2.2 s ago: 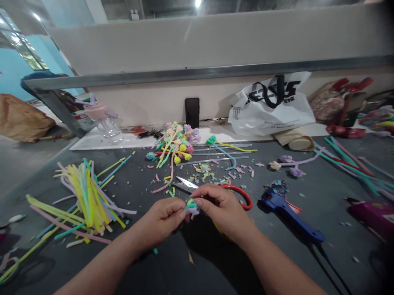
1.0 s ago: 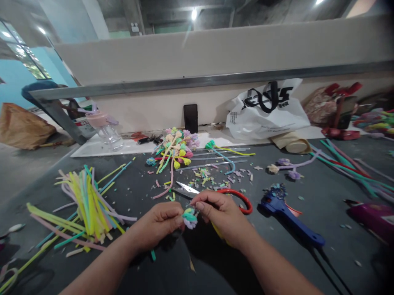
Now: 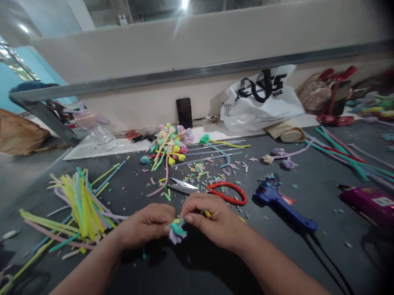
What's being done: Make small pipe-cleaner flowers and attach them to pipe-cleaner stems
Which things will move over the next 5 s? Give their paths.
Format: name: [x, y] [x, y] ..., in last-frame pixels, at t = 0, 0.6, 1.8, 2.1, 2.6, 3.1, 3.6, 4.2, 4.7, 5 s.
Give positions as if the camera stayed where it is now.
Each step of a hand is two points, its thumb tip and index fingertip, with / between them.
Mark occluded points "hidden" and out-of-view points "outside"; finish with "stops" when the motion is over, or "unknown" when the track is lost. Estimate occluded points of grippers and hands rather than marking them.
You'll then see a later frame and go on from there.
lilac pipe-cleaner flower with teal stem: [177, 230] [172, 233] [175, 244] [175, 242] [175, 245] [180, 238] [175, 233] [177, 199] stops
left hand: [176, 229]/[164, 246] [172, 232]/[167, 248] [176, 240]/[161, 257] [172, 239]/[160, 253] [174, 240]/[158, 255] [175, 235]/[165, 252] [171, 233]/[168, 249] [171, 203]/[168, 214] [174, 203]/[171, 214] [172, 208]/[171, 214]
right hand: [186, 215]/[183, 223] [181, 225]/[178, 230] [186, 233]/[176, 237] [189, 237]/[173, 233] [186, 240]/[179, 239] [189, 229]/[182, 233] [187, 221]/[177, 218] [185, 204]/[185, 206] [190, 201]/[186, 194] [185, 207]/[181, 187]

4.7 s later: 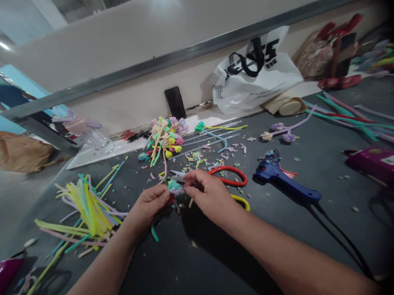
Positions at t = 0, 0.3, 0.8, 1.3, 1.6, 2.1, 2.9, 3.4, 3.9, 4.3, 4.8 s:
lilac pipe-cleaner flower with teal stem: [175, 188] [178, 188] [181, 193] [181, 193] [180, 191] [182, 196] [185, 198] [184, 199] [173, 191] [179, 189] [181, 189]
left hand: [172, 193]/[171, 203] [172, 198]/[172, 204] [178, 200]/[181, 199] [180, 202]/[176, 214] [176, 195]/[174, 208] [177, 202]/[171, 214] [180, 198]/[177, 212] [182, 201]/[180, 213] [168, 194]/[167, 205] [174, 196]/[174, 208] [179, 193]/[177, 210]
right hand: [188, 189]/[184, 182] [184, 195]/[178, 176] [180, 191]/[178, 189] [182, 197]/[177, 193] [186, 180]/[179, 178] [183, 188]/[177, 186] [187, 202]/[181, 200] [188, 203]/[180, 198] [188, 183]/[185, 179] [184, 188]/[182, 181] [181, 193]/[181, 186]

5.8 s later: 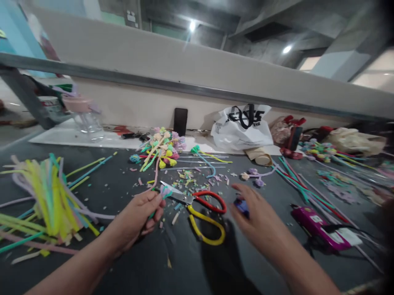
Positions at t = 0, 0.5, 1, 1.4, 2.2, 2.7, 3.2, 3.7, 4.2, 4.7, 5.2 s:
lilac pipe-cleaner flower with teal stem: [166, 192] [163, 189] [162, 188] [158, 186] [162, 187] [160, 187] [161, 188] [160, 187] [161, 189] [169, 196] [173, 192]
blue hot glue gun: [242, 206] [251, 207] [231, 211] [198, 218] [186, 226] [185, 225] [187, 226] [191, 226] [225, 216] [244, 217] hidden
left hand: [164, 195]/[163, 206] [161, 195]/[165, 202] [162, 194]/[164, 202] [162, 197]/[161, 203] [163, 202]/[160, 208] [163, 201]/[160, 209] [163, 201]/[160, 211] [163, 200]/[159, 210] [162, 201]/[160, 208] [166, 207]/[164, 218] [170, 202]/[169, 216]
right hand: [231, 205]/[230, 189] [257, 217]/[254, 199] unknown

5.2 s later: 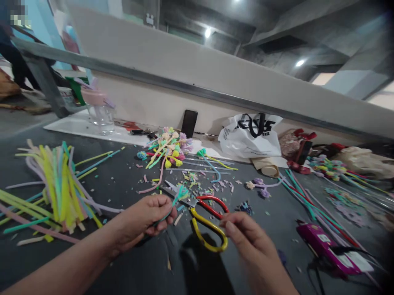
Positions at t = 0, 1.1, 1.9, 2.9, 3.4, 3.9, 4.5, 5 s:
lilac pipe-cleaner flower with teal stem: [182, 193] [186, 198] [187, 203] [186, 204] [186, 204] [184, 203] [183, 205] [182, 207]
left hand: [178, 202]/[175, 216] [173, 208]/[178, 212] [173, 210]/[174, 220] [171, 213]/[173, 223] [171, 210]/[174, 220] [175, 208]/[174, 216] stops
right hand: [230, 222]/[228, 222] [194, 205]/[197, 194] [190, 210]/[187, 198] [190, 210]/[185, 200] [190, 209]/[185, 197] [188, 212]/[183, 199] [187, 211]/[186, 206] [186, 212]/[183, 208]

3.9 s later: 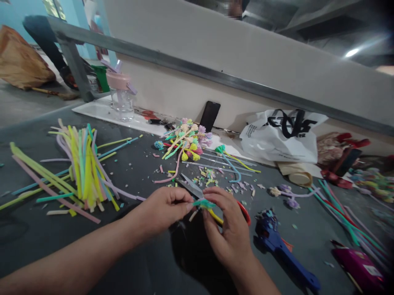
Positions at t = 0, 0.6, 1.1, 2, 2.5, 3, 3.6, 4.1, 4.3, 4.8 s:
lilac pipe-cleaner flower with teal stem: [205, 203] [205, 205] [202, 207] [201, 207] [197, 213] [193, 217] stops
left hand: [195, 207]/[192, 215] [198, 209]/[194, 216] [196, 210]/[193, 217] [190, 209]/[192, 216] [189, 209]/[192, 213] [185, 216]/[190, 216] stops
right hand: [208, 213]/[205, 199] [207, 212]/[208, 206] [206, 213]/[203, 208] [204, 211]/[202, 210] [198, 213]/[200, 210] [194, 219]/[197, 214] stops

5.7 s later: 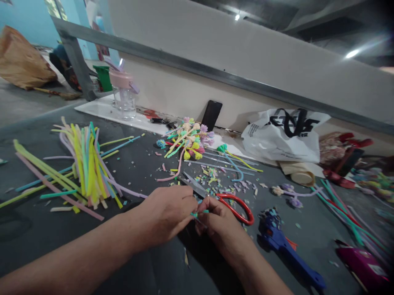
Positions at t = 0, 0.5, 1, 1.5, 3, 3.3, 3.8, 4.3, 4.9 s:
right hand: [198, 219]/[202, 215] [199, 220]/[202, 216] [198, 219]/[201, 215] [197, 216]/[201, 214] [202, 215]/[200, 211] [200, 215]/[200, 211] [198, 214]/[201, 209] [198, 214]/[205, 214] [197, 212]/[205, 204]

